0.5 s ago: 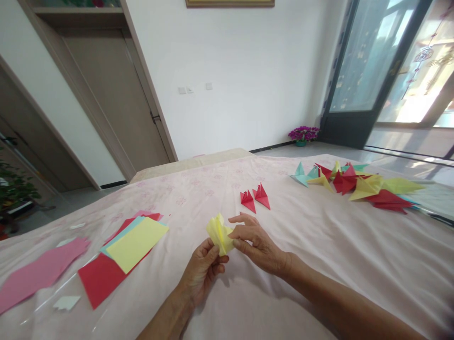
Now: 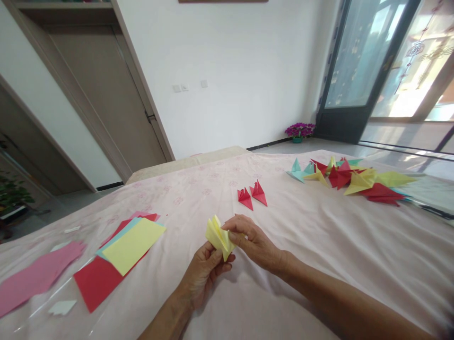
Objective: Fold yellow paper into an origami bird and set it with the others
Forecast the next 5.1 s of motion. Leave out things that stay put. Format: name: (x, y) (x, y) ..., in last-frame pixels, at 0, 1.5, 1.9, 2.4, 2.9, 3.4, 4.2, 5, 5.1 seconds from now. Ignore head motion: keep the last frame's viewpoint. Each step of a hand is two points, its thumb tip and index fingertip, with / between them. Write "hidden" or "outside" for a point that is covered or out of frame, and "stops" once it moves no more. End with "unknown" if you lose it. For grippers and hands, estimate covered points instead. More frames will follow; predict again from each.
left hand: (224, 249)/(227, 242) (219, 249)/(218, 243) (220, 247)/(218, 242) (221, 247)/(220, 242) (218, 247)/(218, 242) (216, 246)/(216, 243) stops
right hand: (229, 234)/(222, 232) (232, 228)/(227, 219) (232, 228)/(227, 219) (232, 230)/(229, 220) (229, 236)/(227, 226) (227, 233)/(225, 225) (228, 230)/(226, 221) (228, 236)/(224, 223) (228, 236)/(223, 224)

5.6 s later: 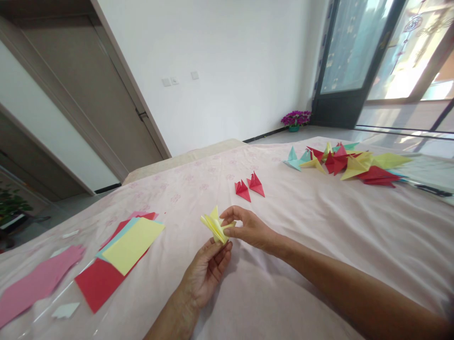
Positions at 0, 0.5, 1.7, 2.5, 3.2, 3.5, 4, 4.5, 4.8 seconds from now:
partly folded yellow origami paper: (216, 227) (209, 226) (214, 241) (211, 251) (212, 243) (214, 243) (215, 247) stops
left hand: (220, 244)/(220, 237) (219, 237)/(216, 233) (206, 231)/(214, 232) (207, 228)/(212, 234) (217, 251)/(214, 227) (217, 240)/(218, 235) (214, 240)/(214, 245) (212, 241)/(209, 248) (211, 241)/(207, 249)
right hand: (225, 232)/(222, 220) (226, 238)/(218, 230) (229, 239)/(221, 240) (225, 244)/(218, 245) (226, 238)/(222, 241) (227, 239)/(222, 243) (226, 240)/(224, 242) (225, 241)/(223, 226) (225, 241)/(222, 227)

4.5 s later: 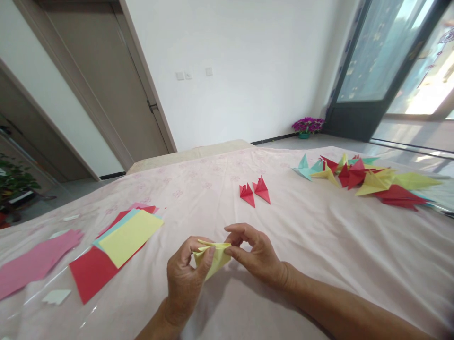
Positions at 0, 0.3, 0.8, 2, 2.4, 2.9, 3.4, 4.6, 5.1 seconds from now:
partly folded yellow origami paper: (216, 256) (216, 257) (218, 254) (216, 253) (222, 224) (208, 236) (210, 235) (220, 234) (224, 241)
left hand: (214, 247)/(209, 254) (212, 247)/(207, 255) (210, 248)/(201, 232) (199, 234)/(197, 220) (225, 250)/(224, 253) (219, 248)/(223, 242) (214, 239)/(218, 238) (213, 236)/(215, 242) (219, 240)/(219, 246)
right hand: (227, 248)/(226, 232) (227, 249)/(225, 233) (231, 245)/(226, 233) (229, 242)/(228, 247) (238, 223)/(235, 227) (223, 249)/(218, 248) (229, 234)/(225, 230) (235, 238)/(229, 239) (232, 247)/(232, 249)

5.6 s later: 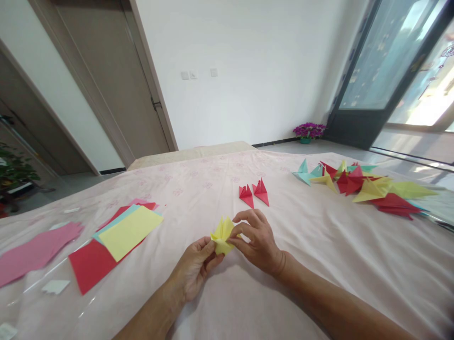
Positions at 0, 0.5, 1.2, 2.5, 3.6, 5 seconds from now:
left hand: (217, 241)/(219, 240) (217, 242)/(216, 240) (225, 246)/(225, 237) (217, 240)/(223, 238) (215, 239)/(223, 235) (224, 242)/(231, 241)
right hand: (230, 236)/(233, 237) (232, 242)/(224, 237) (224, 243)/(222, 242) (226, 240)/(225, 244) (230, 237)/(228, 243) (227, 235)/(225, 241)

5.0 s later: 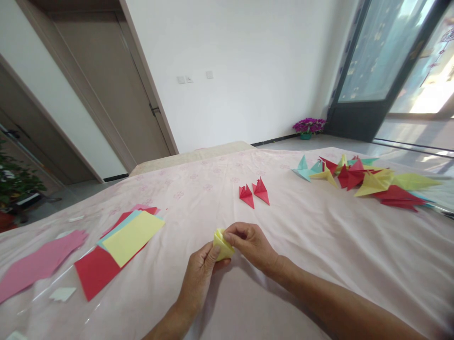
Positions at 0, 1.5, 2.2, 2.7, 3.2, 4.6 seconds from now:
partly folded yellow origami paper: (223, 245) (214, 243) (216, 245) (220, 238) (214, 234) (221, 239)
left hand: (223, 244)/(230, 242) (217, 240)/(221, 239) (210, 236)/(214, 238) (218, 242)/(216, 238) (212, 238)/(213, 236) (219, 246)/(221, 237)
right hand: (226, 236)/(225, 243) (224, 249)/(214, 234) (226, 248)/(223, 224) (223, 241)/(225, 218) (222, 245)/(221, 223) (234, 236)/(235, 250)

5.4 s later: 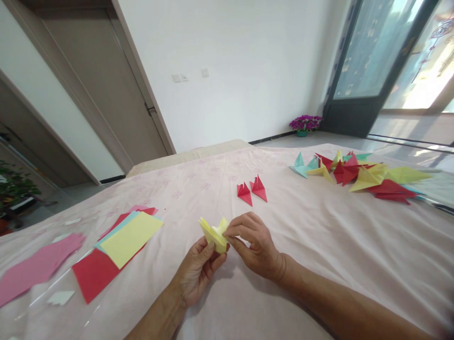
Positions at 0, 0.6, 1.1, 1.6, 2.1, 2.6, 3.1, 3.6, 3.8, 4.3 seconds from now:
partly folded yellow origami paper: (216, 235) (218, 238) (219, 237) (216, 238) (214, 240) (215, 241) (220, 245) (220, 246) (214, 239) (216, 239)
left hand: (217, 243)/(220, 235) (220, 246)/(222, 243) (222, 246)/(219, 241) (221, 246)/(213, 228) (220, 245)/(223, 242) (220, 247)/(224, 244) (224, 249)/(228, 247) (227, 251)/(230, 247) (220, 245)/(224, 241) (219, 244)/(223, 240)
right hand: (230, 237)/(225, 237) (231, 244)/(228, 245) (230, 245)/(226, 246) (228, 247)/(224, 246) (224, 245)/(221, 247) (227, 241)/(227, 249) (224, 241)/(223, 245) (227, 241)/(227, 244) (230, 233)/(228, 233) (231, 249)/(228, 248)

